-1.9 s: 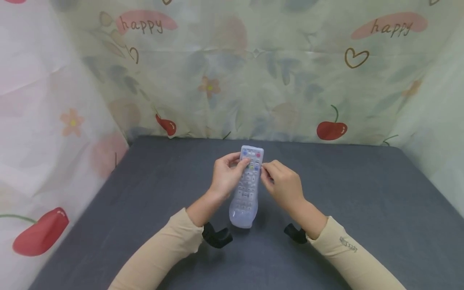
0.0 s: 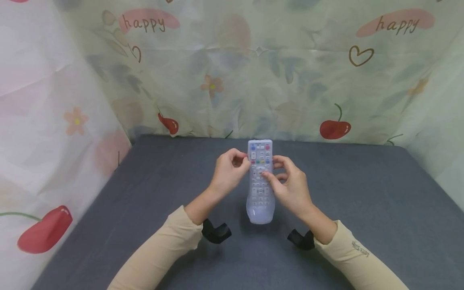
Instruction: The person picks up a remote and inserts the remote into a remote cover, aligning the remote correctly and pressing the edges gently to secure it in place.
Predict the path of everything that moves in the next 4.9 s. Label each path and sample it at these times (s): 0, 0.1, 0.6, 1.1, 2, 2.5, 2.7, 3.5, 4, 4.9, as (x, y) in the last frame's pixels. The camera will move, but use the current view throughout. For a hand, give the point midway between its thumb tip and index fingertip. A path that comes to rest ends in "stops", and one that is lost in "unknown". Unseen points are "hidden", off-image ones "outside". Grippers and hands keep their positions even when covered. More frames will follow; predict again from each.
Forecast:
white remote control: (261, 180) (262, 180) (262, 179) (259, 178) (262, 176) (259, 170) (258, 175) (261, 172) (263, 180) (257, 189)
translucent silicone remote cover: (261, 182) (262, 182) (262, 181) (259, 180) (262, 178) (259, 172) (258, 176) (262, 178) (263, 184) (257, 193)
left hand: (248, 160) (248, 160) (253, 155) (252, 153) (251, 156) (251, 169) (253, 168) (252, 166) (255, 167) (257, 156)

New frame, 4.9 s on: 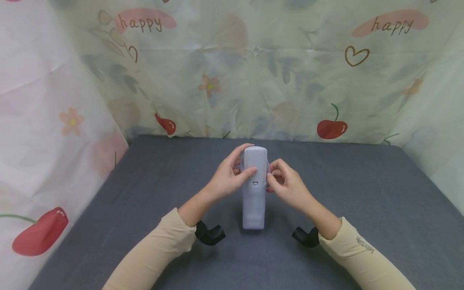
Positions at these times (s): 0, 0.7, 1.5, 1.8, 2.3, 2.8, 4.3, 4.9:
white remote control: (254, 188) (254, 191) (251, 195) (253, 197) (254, 198) (257, 200) (258, 198) (261, 205)
translucent silicone remote cover: (254, 193) (254, 195) (251, 199) (253, 201) (254, 202) (257, 204) (258, 201) (262, 207)
left hand: (254, 156) (254, 159) (256, 166) (257, 166) (256, 165) (257, 164) (260, 164) (266, 169)
right hand: (266, 173) (262, 171) (261, 179) (266, 173) (268, 169) (271, 173) (266, 171) (271, 161)

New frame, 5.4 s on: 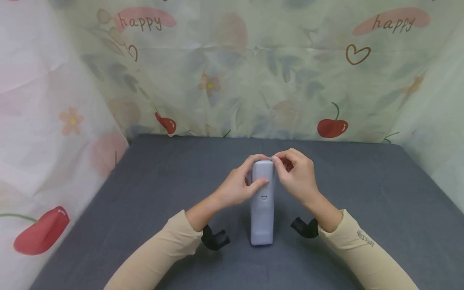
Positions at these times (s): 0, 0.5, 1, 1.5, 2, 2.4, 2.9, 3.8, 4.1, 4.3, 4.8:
white remote control: (262, 202) (261, 202) (260, 197) (259, 196) (260, 193) (261, 193) (261, 197) (261, 203) (263, 205) (265, 205) (266, 203)
translucent silicone remote cover: (262, 205) (261, 205) (260, 199) (259, 198) (260, 195) (261, 196) (261, 199) (261, 205) (263, 207) (265, 208) (266, 205)
left hand: (266, 169) (262, 167) (258, 162) (256, 161) (251, 157) (248, 161) (252, 169) (251, 174) (248, 171) (248, 172) (251, 170)
right hand: (272, 160) (272, 163) (267, 165) (264, 163) (266, 162) (268, 162) (266, 166) (262, 172) (263, 171) (265, 170) (268, 168)

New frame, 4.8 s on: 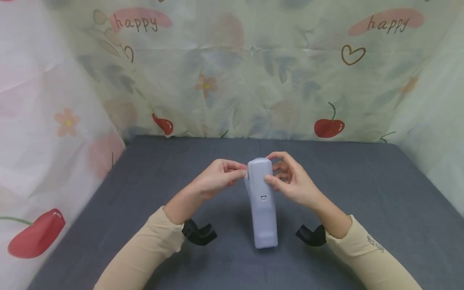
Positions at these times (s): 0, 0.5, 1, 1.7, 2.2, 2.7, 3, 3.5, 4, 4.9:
white remote control: (263, 203) (263, 203) (259, 201) (257, 197) (258, 194) (252, 194) (252, 197) stops
translucent silicone remote cover: (263, 205) (263, 205) (259, 202) (257, 198) (258, 196) (252, 196) (252, 198) stops
left hand: (248, 170) (247, 170) (245, 158) (248, 165) (245, 159) (252, 160) (254, 164) (255, 164) (254, 163) (249, 160)
right hand: (265, 168) (264, 168) (263, 165) (260, 162) (262, 161) (261, 160) (261, 161) (262, 162) (262, 162) (256, 161)

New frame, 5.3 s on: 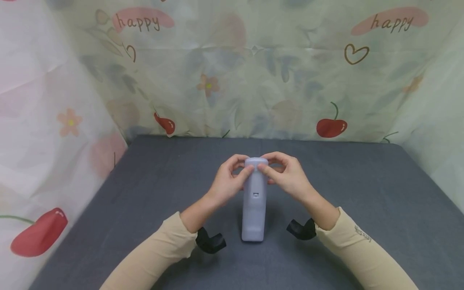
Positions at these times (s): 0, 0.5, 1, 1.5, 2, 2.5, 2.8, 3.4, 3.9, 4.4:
white remote control: (254, 199) (257, 197) (254, 184) (261, 167) (259, 180) (259, 178) (258, 176) (261, 175) (260, 183) (259, 186)
translucent silicone remote cover: (254, 200) (257, 198) (254, 184) (261, 167) (259, 180) (259, 178) (258, 176) (261, 175) (260, 183) (259, 186)
left hand: (252, 163) (251, 160) (242, 150) (246, 168) (248, 169) (249, 169) (248, 168) (253, 184) (254, 190) (253, 192)
right hand: (258, 162) (259, 160) (257, 183) (264, 170) (264, 177) (266, 168) (263, 173) (265, 172) (264, 178) (263, 182)

